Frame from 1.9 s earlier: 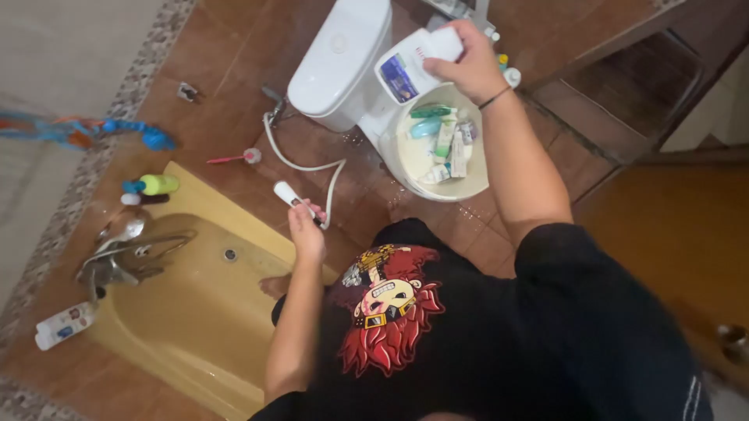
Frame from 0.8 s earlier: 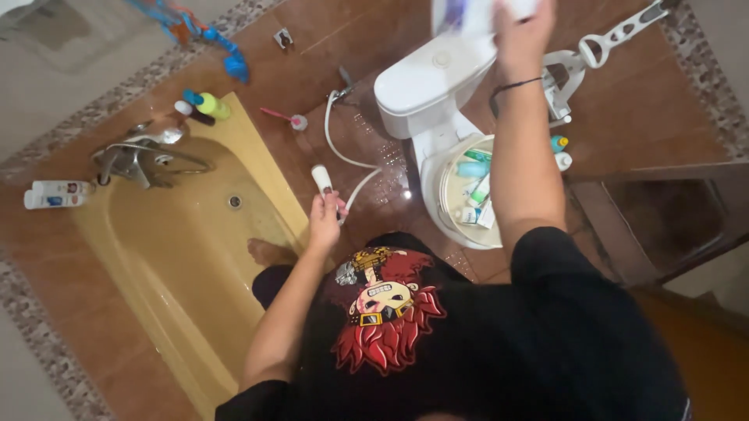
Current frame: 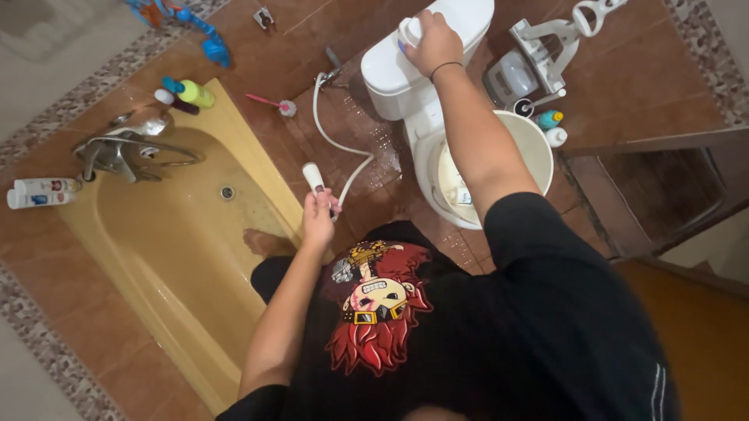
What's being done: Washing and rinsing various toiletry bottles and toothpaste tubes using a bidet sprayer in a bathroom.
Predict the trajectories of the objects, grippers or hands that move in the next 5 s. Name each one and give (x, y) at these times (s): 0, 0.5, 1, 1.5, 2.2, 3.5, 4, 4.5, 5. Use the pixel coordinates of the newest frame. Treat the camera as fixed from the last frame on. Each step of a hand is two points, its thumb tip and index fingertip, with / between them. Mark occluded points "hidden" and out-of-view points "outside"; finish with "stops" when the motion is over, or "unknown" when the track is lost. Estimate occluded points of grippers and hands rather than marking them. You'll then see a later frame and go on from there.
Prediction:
white bidet sprayer: (315, 180) (320, 179) (342, 186) (343, 187) (344, 188) (345, 191) (337, 189) (337, 182) (332, 180)
left hand: (322, 191)/(330, 191) (325, 191)/(334, 191) (341, 199)/(350, 205) (342, 198)/(350, 207) (341, 200)/(351, 208) (342, 202)/(352, 212) (335, 200)/(349, 208) (336, 194)/(351, 202) (330, 191)/(346, 199)
right hand: (406, 45)/(419, 17) (403, 44)/(436, 14) (332, 138)/(328, 150) (339, 137)/(334, 148) (334, 148)/(337, 174) (400, 164)/(402, 166) (474, 199)/(471, 200) (475, 193)/(472, 191) (468, 196)/(467, 192)

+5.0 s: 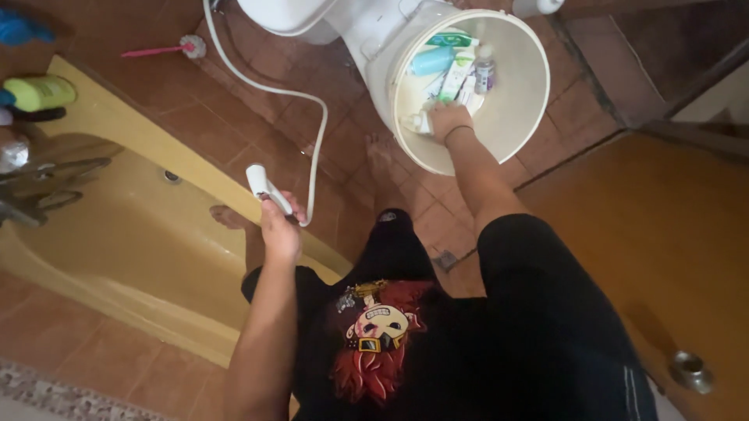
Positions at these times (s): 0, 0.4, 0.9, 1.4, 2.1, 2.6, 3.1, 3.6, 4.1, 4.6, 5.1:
white bidet sprayer: (260, 184) (262, 178) (240, 167) (175, 222) (212, 145) (212, 198) (220, 193) (229, 194) (228, 192) (219, 201) (218, 197)
white pump bottle with teal label: (428, 119) (428, 118) (414, 112) (247, 185) (196, 181) (238, 152) (205, 140) (194, 134) (209, 144) (224, 139) (224, 135)
left hand: (262, 201)/(287, 196) (265, 197)/(284, 188) (270, 190)/(269, 181) (228, 227)/(238, 188) (171, 221)/(150, 179) (183, 171)/(199, 151) (188, 164)/(178, 149) (176, 163)/(174, 145) (202, 177)/(155, 147) (227, 163)/(181, 151) (228, 170)/(179, 157)
right hand: (436, 122)/(435, 117) (428, 132)/(432, 108) (398, 147)/(403, 109) (231, 250)/(205, 232) (209, 149)/(207, 150) (210, 216)/(215, 202) (223, 210)/(218, 192) (230, 210)/(228, 194) (231, 208)/(235, 195) (222, 217)/(224, 202) (216, 213)/(218, 198)

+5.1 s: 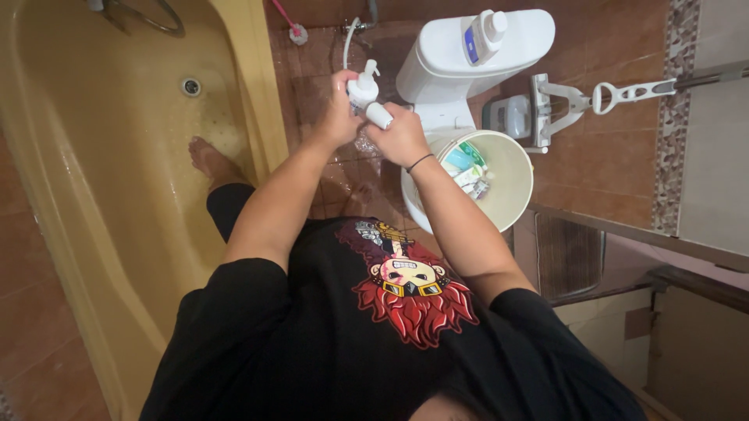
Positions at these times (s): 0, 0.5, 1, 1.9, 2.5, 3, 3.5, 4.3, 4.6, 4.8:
white pump bottle with teal label: (363, 92) (354, 102) (354, 123) (354, 125) (354, 127) (356, 128) (365, 101) (366, 95) (364, 94) (358, 94)
left hand: (373, 110)/(356, 76) (364, 105)/(361, 84) (355, 92)/(364, 92) (352, 88)/(365, 97) (349, 90)/(362, 84) (367, 98)/(369, 93) (369, 97)/(373, 78) (362, 83)/(365, 75) (351, 76)/(355, 71) (332, 63)/(342, 58)

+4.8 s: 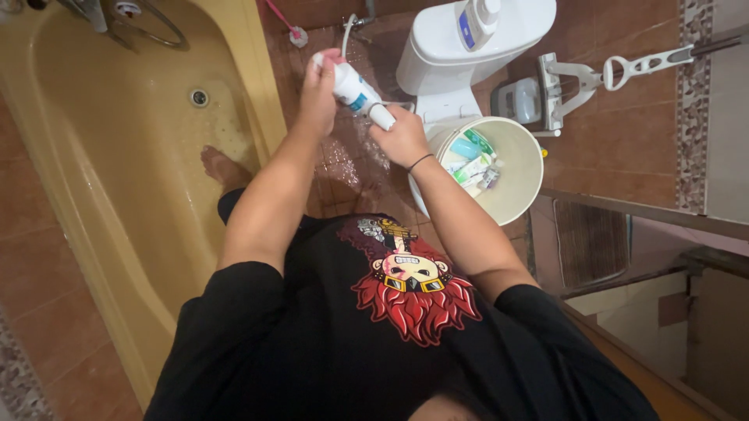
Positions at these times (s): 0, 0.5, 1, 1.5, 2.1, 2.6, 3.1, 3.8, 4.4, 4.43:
white pump bottle with teal label: (355, 90) (343, 83) (344, 83) (342, 74) (344, 73) stops
left hand: (326, 59)/(337, 53) (342, 71)/(328, 59) (332, 63)/(336, 55) (340, 64)/(343, 63) (362, 91)/(344, 66) (363, 95)/(349, 77) (361, 92)/(349, 70) stops

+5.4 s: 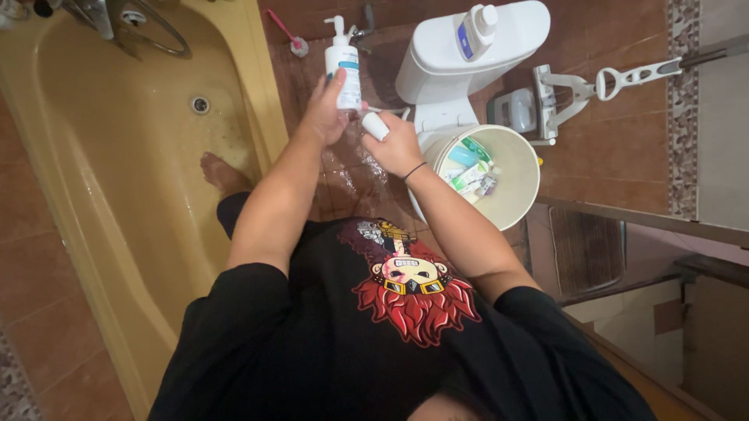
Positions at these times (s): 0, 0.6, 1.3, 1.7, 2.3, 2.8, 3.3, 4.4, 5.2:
white pump bottle with teal label: (344, 75) (348, 85) (353, 94) (354, 108) (346, 118) (345, 114) (347, 115) (352, 111) (359, 95)
left hand: (341, 71)/(345, 71) (345, 81)/(352, 72) (365, 91)/(352, 68) (367, 94)/(364, 84) (355, 98)/(354, 92) (354, 93)/(343, 78) (359, 95)/(359, 89) (367, 90)/(363, 82) (364, 95)/(368, 80)

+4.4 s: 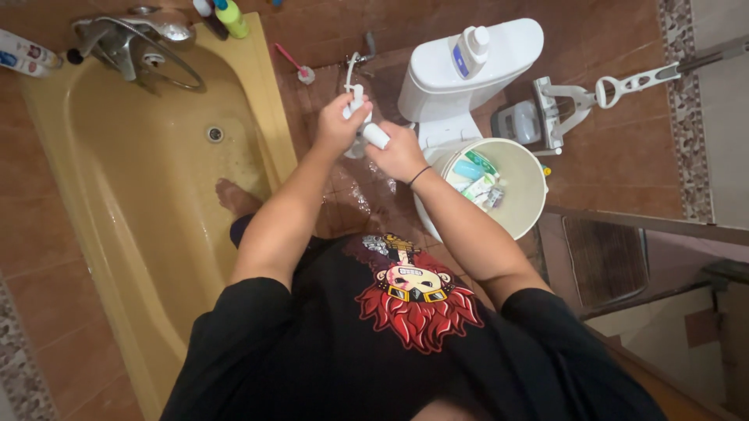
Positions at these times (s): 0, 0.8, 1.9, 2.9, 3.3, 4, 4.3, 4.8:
white bidet sprayer: (376, 136) (381, 130) (388, 124) stops
white pump bottle with teal label: (356, 126) (362, 111) (367, 110) (358, 121) (363, 125) stops
right hand: (368, 145)/(374, 139) (373, 139)/(379, 132) (380, 133)/(388, 129) stops

